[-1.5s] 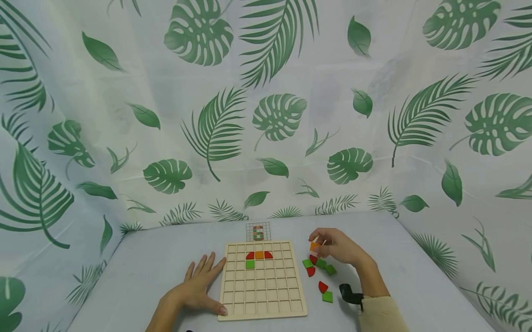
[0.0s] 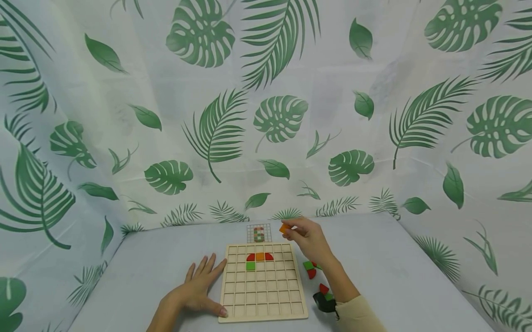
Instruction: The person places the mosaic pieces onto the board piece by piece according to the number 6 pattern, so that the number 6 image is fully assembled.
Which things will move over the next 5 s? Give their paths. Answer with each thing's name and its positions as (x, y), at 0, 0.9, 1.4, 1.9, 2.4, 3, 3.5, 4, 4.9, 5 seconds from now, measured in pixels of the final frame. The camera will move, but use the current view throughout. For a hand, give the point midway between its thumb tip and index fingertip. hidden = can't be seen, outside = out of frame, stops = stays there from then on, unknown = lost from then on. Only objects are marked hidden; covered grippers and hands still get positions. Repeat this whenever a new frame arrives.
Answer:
orange square mosaic tile: (285, 228) (267, 240) (257, 248) (252, 257) (251, 261) (251, 272) stops
right hand: (292, 227) (274, 237) (265, 246) (262, 254) (261, 260) (261, 270) (260, 272) stops

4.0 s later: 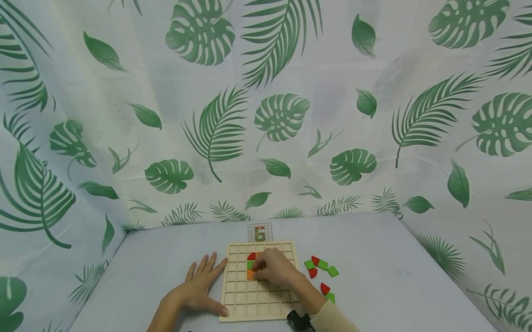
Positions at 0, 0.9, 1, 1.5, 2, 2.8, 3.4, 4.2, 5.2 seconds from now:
right hand: (261, 273) (261, 275) (261, 275) (262, 270) (273, 251) (294, 242) (306, 243) (313, 252) (316, 264)

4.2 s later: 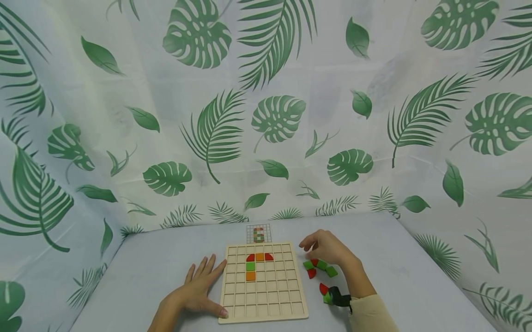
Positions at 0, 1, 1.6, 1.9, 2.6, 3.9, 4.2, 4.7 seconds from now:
green square mosaic tile: (308, 265) (308, 265) (306, 265) (306, 265) (300, 260) (270, 254) (262, 258) (261, 266)
right hand: (312, 252) (315, 264) (314, 265) (314, 265) (307, 257) (277, 250) (271, 254) (270, 261)

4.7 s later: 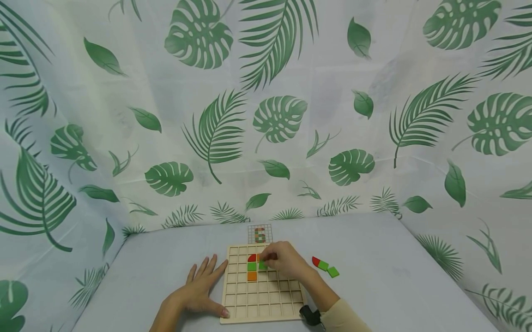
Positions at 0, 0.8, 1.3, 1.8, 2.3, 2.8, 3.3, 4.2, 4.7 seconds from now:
right hand: (271, 261) (272, 268) (272, 271) (271, 271) (271, 274) (271, 276) (272, 268) (294, 249) (306, 246)

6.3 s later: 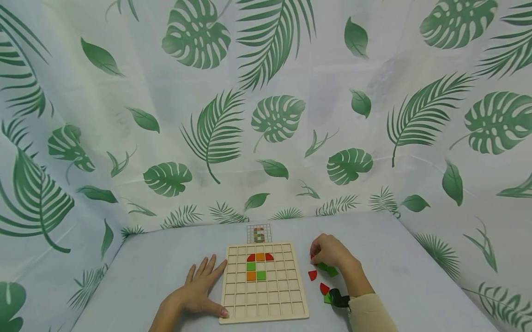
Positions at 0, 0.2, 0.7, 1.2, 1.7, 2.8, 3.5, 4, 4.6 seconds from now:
red quarter-circle mosaic tile: (313, 261) (312, 260) (308, 255) (300, 242) (297, 239) (282, 242) (275, 248) (271, 258) (271, 270)
right hand: (320, 260) (320, 259) (316, 257) (307, 242) (302, 239) (288, 242) (282, 247) (278, 256) (277, 267)

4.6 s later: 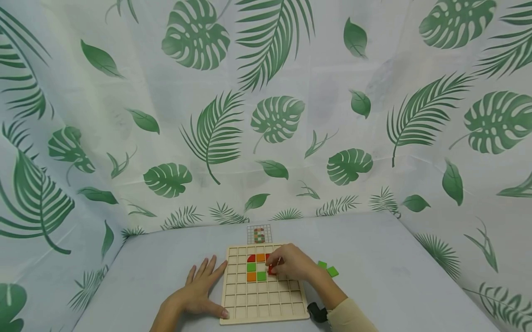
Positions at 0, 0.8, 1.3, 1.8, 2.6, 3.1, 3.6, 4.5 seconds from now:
right hand: (278, 268) (278, 272) (279, 274) (278, 275) (281, 257) (300, 246) (309, 244) (321, 255)

